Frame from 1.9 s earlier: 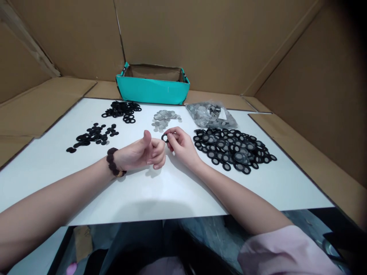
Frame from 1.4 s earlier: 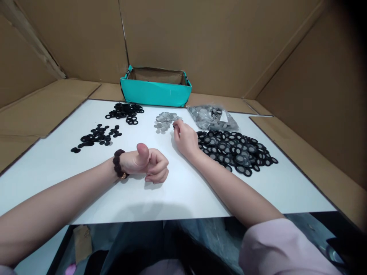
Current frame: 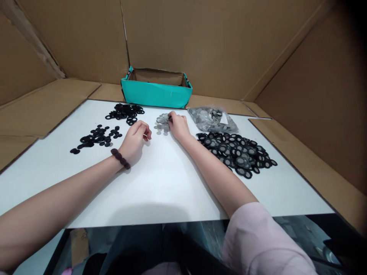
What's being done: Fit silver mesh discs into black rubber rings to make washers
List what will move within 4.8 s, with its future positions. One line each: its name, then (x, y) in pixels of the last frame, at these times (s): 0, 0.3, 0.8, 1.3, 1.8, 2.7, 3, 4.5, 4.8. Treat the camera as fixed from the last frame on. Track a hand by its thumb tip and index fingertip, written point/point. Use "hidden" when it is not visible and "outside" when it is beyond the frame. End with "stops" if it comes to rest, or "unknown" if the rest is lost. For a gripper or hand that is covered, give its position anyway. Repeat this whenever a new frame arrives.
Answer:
black rubber ring: (170, 118) (171, 117) (175, 114) (178, 118) (170, 138) (166, 143) stops
silver mesh disc: hidden hidden hidden (174, 127) (167, 143) stops
left hand: (147, 127)/(148, 132) (145, 125)/(147, 131) (146, 126)/(149, 132) (153, 131)/(154, 136) (169, 146)/(164, 152) (165, 143)/(160, 149) (166, 144)/(163, 148) (166, 142)/(167, 139) (163, 143)/(164, 142)
right hand: (172, 122)/(167, 117) (172, 119)/(167, 116) (174, 118)/(172, 113) (174, 119)/(178, 117) (169, 143)/(170, 137) (168, 145)/(167, 141) (167, 147)/(165, 141) (169, 145)/(173, 146) (168, 149)/(171, 147)

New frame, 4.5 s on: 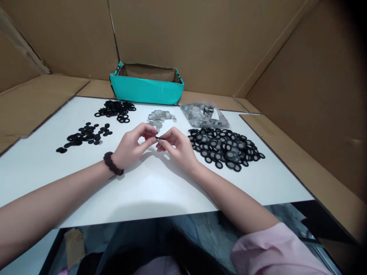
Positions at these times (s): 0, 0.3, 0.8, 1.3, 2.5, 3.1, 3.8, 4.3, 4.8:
left hand: (156, 138)/(157, 135) (152, 139)/(154, 138) (152, 137)/(156, 134) (155, 136)/(159, 135) (160, 136)/(160, 143) (156, 137)/(156, 138) (157, 139)/(157, 140) (159, 142)/(156, 144) (157, 136)/(154, 140)

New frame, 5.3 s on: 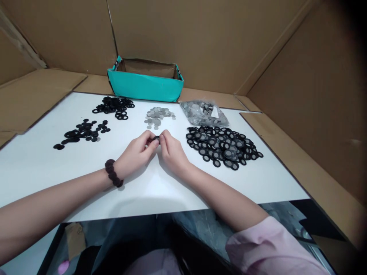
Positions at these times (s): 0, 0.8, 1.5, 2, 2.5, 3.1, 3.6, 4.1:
right hand: (160, 137)/(161, 143) (157, 137)/(162, 151) (159, 140)/(163, 154) (158, 141)/(160, 151) (158, 140)/(159, 144) (159, 139)/(162, 147) (157, 138)/(158, 145) (159, 135)/(161, 144)

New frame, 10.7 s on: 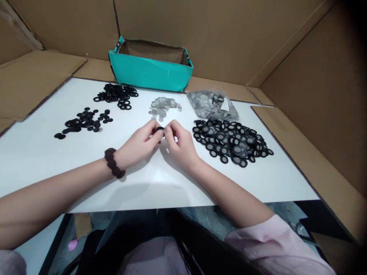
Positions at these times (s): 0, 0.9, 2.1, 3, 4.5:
black rubber ring: (161, 131) (163, 129) (160, 129) (168, 131) (166, 152)
silver mesh disc: (161, 131) (163, 130) (161, 130) (168, 131) (166, 150)
left hand: (165, 130)/(160, 137) (165, 130)/(163, 132) (160, 129)/(158, 133) (163, 134)/(164, 129) (166, 154)/(159, 152)
right hand: (165, 127)/(167, 137) (164, 132)/(165, 138) (166, 133)/(167, 137) (170, 134)/(162, 131) (169, 158)/(160, 157)

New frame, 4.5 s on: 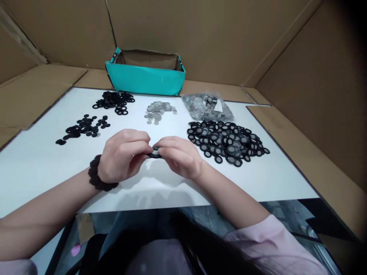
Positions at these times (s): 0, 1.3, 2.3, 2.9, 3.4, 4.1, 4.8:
black rubber ring: (155, 154) (152, 134) (153, 134) (153, 138) (156, 140) (154, 135) (157, 132)
silver mesh disc: (155, 152) (152, 134) (153, 135) (153, 139) (156, 141) (154, 136) (157, 133)
left hand: (154, 155)/(150, 153) (150, 134)/(148, 134) (155, 134)/(152, 138) (153, 135)/(152, 139) (156, 137)/(154, 139) (156, 135)/(153, 136) (161, 132)/(158, 134)
right hand: (158, 160)/(149, 158) (155, 138)/(153, 136) (151, 134)/(155, 133) (152, 141)/(154, 142) (154, 143)/(156, 143) (150, 139)/(157, 138) (158, 133)/(162, 136)

